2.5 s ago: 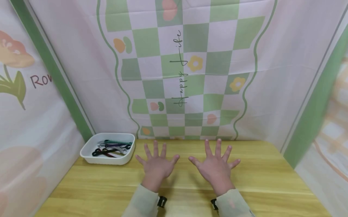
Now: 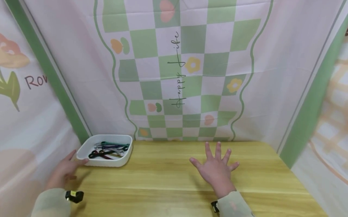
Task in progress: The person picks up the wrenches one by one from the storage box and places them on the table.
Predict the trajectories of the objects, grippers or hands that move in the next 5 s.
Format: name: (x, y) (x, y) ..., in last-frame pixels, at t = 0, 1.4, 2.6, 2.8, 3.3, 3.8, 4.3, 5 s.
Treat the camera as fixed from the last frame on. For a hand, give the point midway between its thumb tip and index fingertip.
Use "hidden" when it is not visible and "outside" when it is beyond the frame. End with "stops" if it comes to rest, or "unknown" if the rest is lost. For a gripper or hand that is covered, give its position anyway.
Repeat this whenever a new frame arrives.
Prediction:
white plastic storage box: (105, 151) (105, 151) (110, 151) (112, 151) (118, 152) (123, 153) (129, 155) (137, 156)
green combination wrench: (115, 145) (115, 144) (120, 145) (122, 145) (127, 145) (132, 147) (137, 148) (145, 149)

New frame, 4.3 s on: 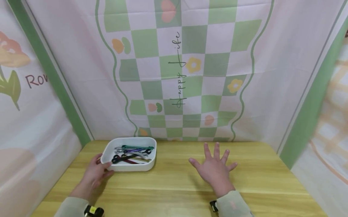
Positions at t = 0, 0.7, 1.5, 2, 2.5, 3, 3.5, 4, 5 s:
white plastic storage box: (129, 154) (137, 156) (146, 158) (151, 159) (156, 160) (159, 160) (163, 162) (168, 164) (177, 170)
green combination wrench: (138, 148) (145, 149) (153, 150) (158, 152) (161, 152) (164, 153) (167, 154) (171, 155) (180, 160)
left hand: (113, 159) (121, 160) (130, 162) (136, 163) (139, 163) (139, 164) (143, 165) (148, 166) (156, 172)
right hand: (205, 150) (202, 145) (187, 153) (185, 157) (189, 159) (192, 159) (197, 161) (202, 162) (213, 169)

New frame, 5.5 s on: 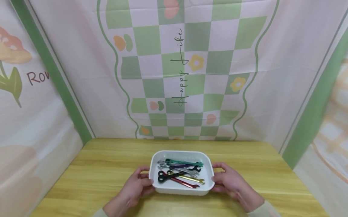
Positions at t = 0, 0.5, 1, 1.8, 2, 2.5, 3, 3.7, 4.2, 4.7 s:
white plastic storage box: (182, 172) (184, 176) (185, 179) stops
left hand: (159, 176) (161, 179) (162, 182) stops
right hand: (219, 173) (221, 176) (223, 179) (223, 179) (223, 177) (223, 171) stops

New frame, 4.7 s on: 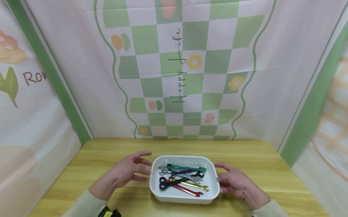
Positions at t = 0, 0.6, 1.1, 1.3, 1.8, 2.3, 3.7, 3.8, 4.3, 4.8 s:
left hand: (158, 161) (171, 158) (181, 162) (183, 163) (187, 164) (189, 167) (188, 169) (189, 170) (190, 169) (189, 172)

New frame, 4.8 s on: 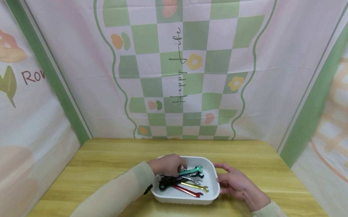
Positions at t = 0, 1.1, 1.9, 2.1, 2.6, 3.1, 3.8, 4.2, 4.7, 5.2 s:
green combination wrench: (186, 172) (181, 168) (176, 161) (171, 161) (160, 158) (150, 156) (137, 157) (128, 158) (112, 162) (101, 165)
left hand: (189, 172) (186, 170) (182, 163) (178, 161) (168, 158) (159, 156) (145, 157) (136, 158) (119, 162) (108, 165)

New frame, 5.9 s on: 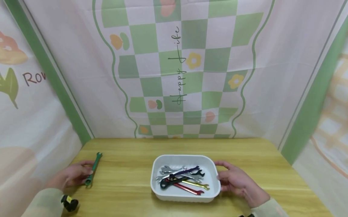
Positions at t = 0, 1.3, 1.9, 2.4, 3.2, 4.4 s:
left hand: (101, 168) (99, 172) (95, 169) (107, 160) (144, 150) (179, 158)

